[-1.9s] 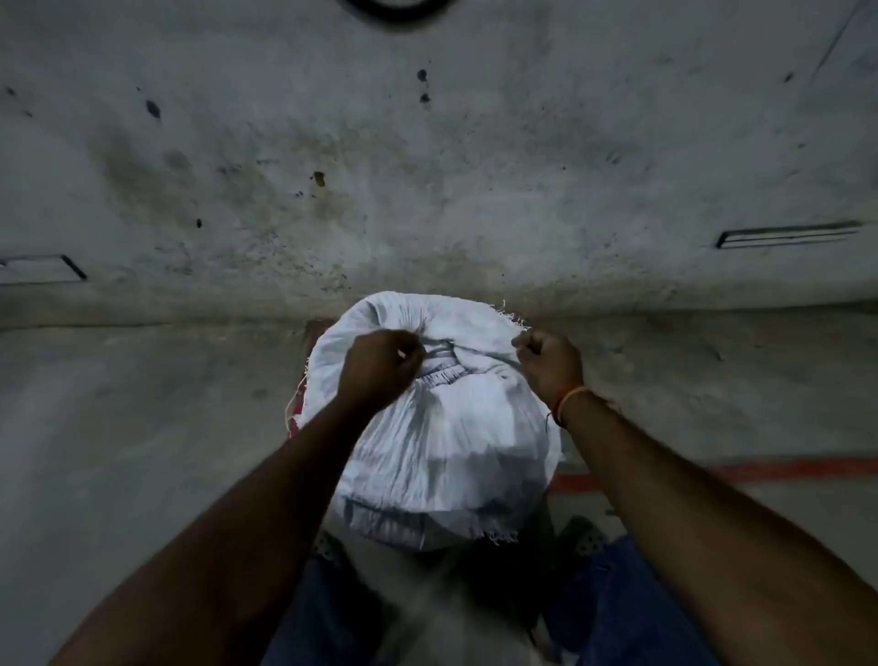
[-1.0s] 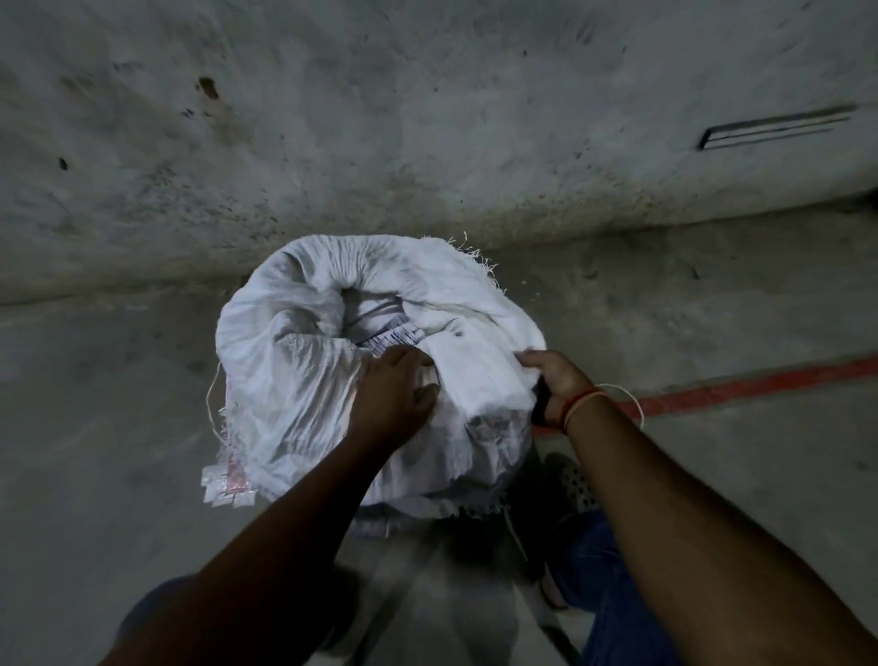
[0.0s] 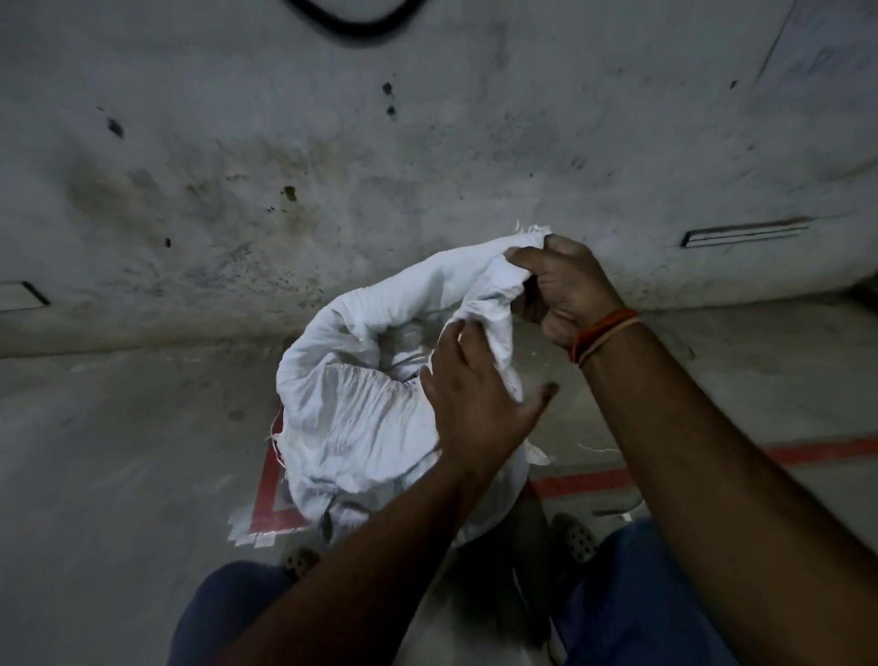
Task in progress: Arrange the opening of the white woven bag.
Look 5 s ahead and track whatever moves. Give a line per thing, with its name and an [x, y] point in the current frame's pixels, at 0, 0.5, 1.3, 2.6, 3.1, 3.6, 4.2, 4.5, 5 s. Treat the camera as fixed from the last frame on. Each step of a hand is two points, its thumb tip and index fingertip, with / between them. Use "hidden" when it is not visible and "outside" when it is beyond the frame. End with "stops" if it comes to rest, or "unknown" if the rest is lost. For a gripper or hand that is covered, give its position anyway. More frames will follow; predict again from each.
white woven bag: [401, 391] [432, 421] [425, 420] [439, 410] [445, 408] [448, 395] [440, 397] [444, 405] [436, 395]
left hand: [550, 384]/[473, 328] [464, 300]/[477, 280] [500, 334]/[464, 274] [462, 196]/[469, 198] [489, 206]/[496, 186] [451, 239]/[457, 224] [417, 227]/[430, 206] [529, 321]/[509, 239] [451, 209]/[453, 238]
right hand: [507, 255]/[508, 253] [538, 272]/[524, 267] [494, 280]/[488, 263] [567, 223]/[591, 178] [537, 230]/[524, 198] [551, 208]/[536, 183] [557, 202]/[536, 213] [554, 186]/[538, 205] [455, 208]/[451, 208]

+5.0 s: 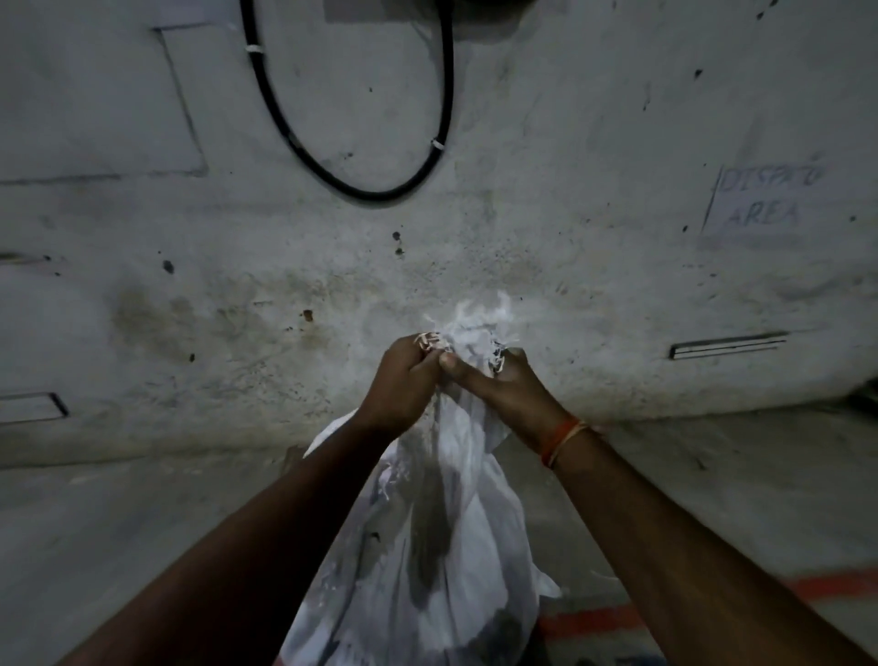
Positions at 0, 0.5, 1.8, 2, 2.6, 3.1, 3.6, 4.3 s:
white woven bag: [428, 522] [417, 518] [399, 508] [390, 502] [390, 515] [392, 506] [406, 515] [413, 506]
left hand: [442, 353]/[443, 377] [452, 440]/[441, 386] [406, 405]/[420, 381] [383, 378]/[389, 384] [384, 408]/[396, 379] [357, 401]/[362, 394] [400, 477]/[414, 454] [366, 419]/[364, 415]
right hand: [443, 356]/[443, 350] [502, 349]/[498, 336] [490, 325]/[484, 312] [464, 322]/[459, 318] [422, 391]/[419, 368] [459, 400]/[456, 383] [482, 409]/[483, 399] [468, 401]/[475, 380]

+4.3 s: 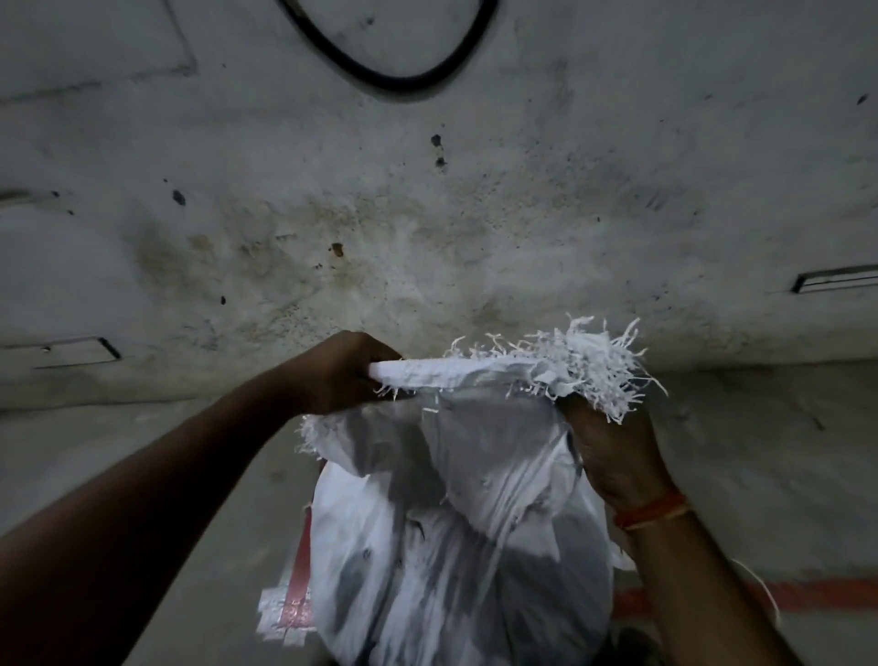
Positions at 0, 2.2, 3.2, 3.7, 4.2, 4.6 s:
white woven bag: [464, 522] [438, 503] hidden hidden [389, 467] [402, 470]
left hand: [398, 392]/[394, 386] [406, 394]/[411, 364] unknown
right hand: [546, 375]/[555, 342] [469, 399]/[504, 366] unknown

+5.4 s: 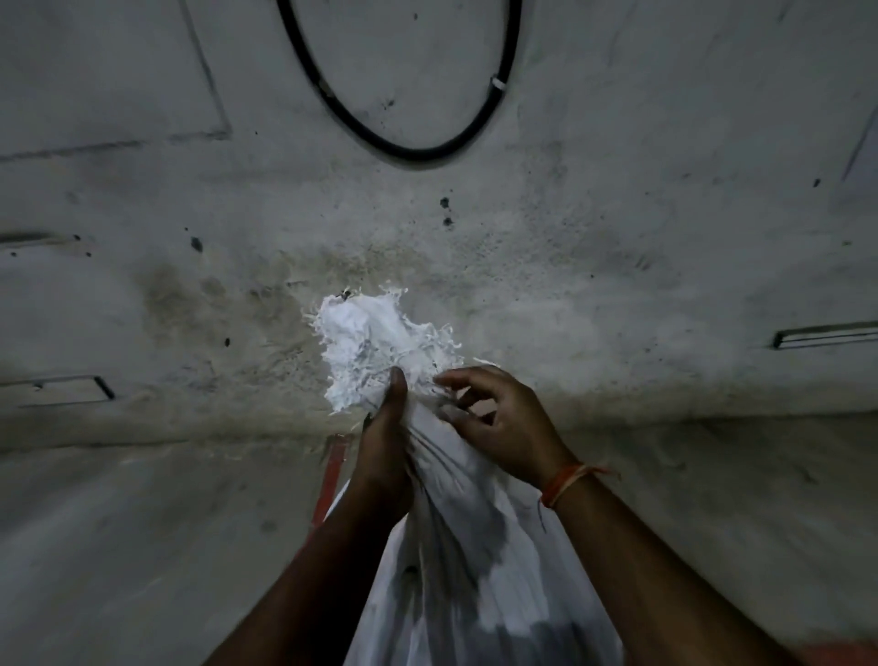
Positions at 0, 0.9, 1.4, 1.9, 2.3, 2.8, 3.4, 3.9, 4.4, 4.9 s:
white woven bag: [460, 529] [474, 524] [468, 523] [466, 516] [464, 509] [466, 512] [464, 543] [473, 548] [468, 550] [463, 579]
left hand: [399, 371]/[450, 399] [482, 388]/[470, 364] [407, 352]/[433, 358] [402, 340]/[423, 338] [450, 376]/[456, 367] [477, 374]/[472, 352] [472, 468]/[459, 431] [478, 427]/[470, 404] [491, 454]/[484, 453] [506, 534]/[457, 467]
right hand: [447, 411]/[437, 385] [455, 313]/[447, 311] [444, 437]/[433, 386] [433, 369]/[432, 353] [440, 327]/[428, 332] [427, 435]/[422, 387] [432, 391]/[441, 375] [467, 493]/[499, 416] [476, 482]/[472, 473] [453, 499]/[457, 486]

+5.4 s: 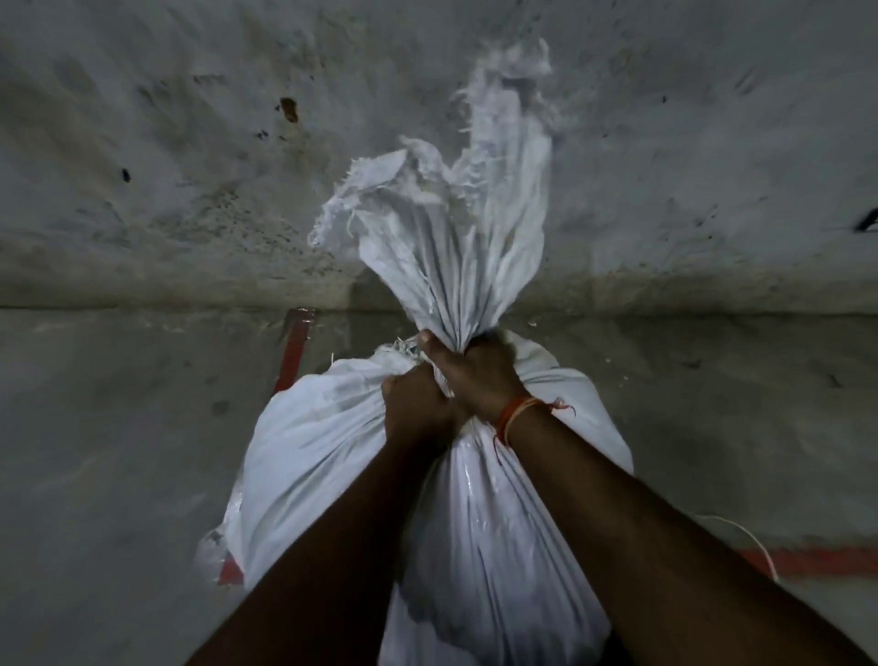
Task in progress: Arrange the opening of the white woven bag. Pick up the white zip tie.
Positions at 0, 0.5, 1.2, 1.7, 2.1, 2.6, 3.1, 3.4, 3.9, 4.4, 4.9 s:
white woven bag: [453, 488] [455, 492] [445, 547] [466, 616] [470, 573] [446, 553] [450, 532] [461, 545] [480, 558] [355, 460] [355, 460]
left hand: [472, 378]/[453, 368] [460, 373]/[446, 380] [485, 440]/[450, 411] [540, 528]/[427, 428] [491, 414]/[452, 390] [399, 401]/[396, 368] [473, 391]/[472, 380] [471, 399]/[451, 437] [451, 398]/[325, 413] [822, 471]/[820, 448] [796, 552]/[789, 541]
right hand: [421, 337]/[446, 336] [442, 382]/[459, 357] [453, 391]/[462, 377] [489, 471]/[492, 450] [484, 399]/[469, 397] [404, 363]/[432, 325] [471, 321]/[451, 318] [524, 379]/[504, 375] [635, 393]/[615, 381] [827, 447]/[803, 436] [803, 559]/[791, 548]

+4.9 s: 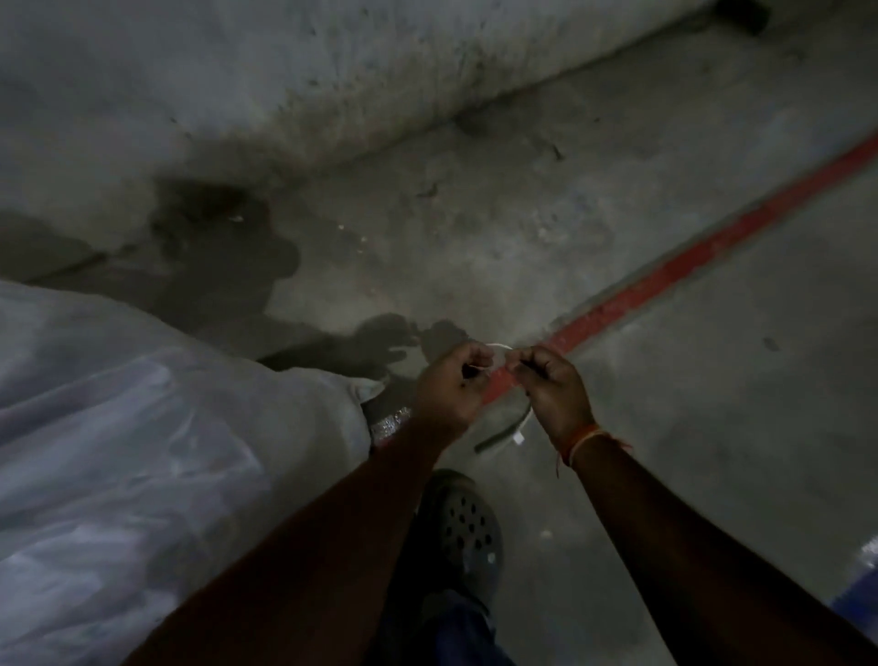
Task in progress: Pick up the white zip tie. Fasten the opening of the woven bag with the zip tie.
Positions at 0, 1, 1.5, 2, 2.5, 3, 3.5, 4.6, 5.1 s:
white woven bag: [137, 453] [137, 453] [137, 453] [137, 453] [137, 453] outside outside outside outside
white zip tie: [519, 357] [517, 354] [505, 354] [431, 218] hidden outside [3, 216] outside hidden
left hand: [495, 370]/[494, 359] [488, 435]/[482, 419] [473, 442]/[467, 412] [413, 339]/[439, 316] unknown
right hand: [513, 367]/[503, 361] [503, 413]/[508, 417] [494, 425]/[482, 413] [439, 326]/[426, 309] unknown

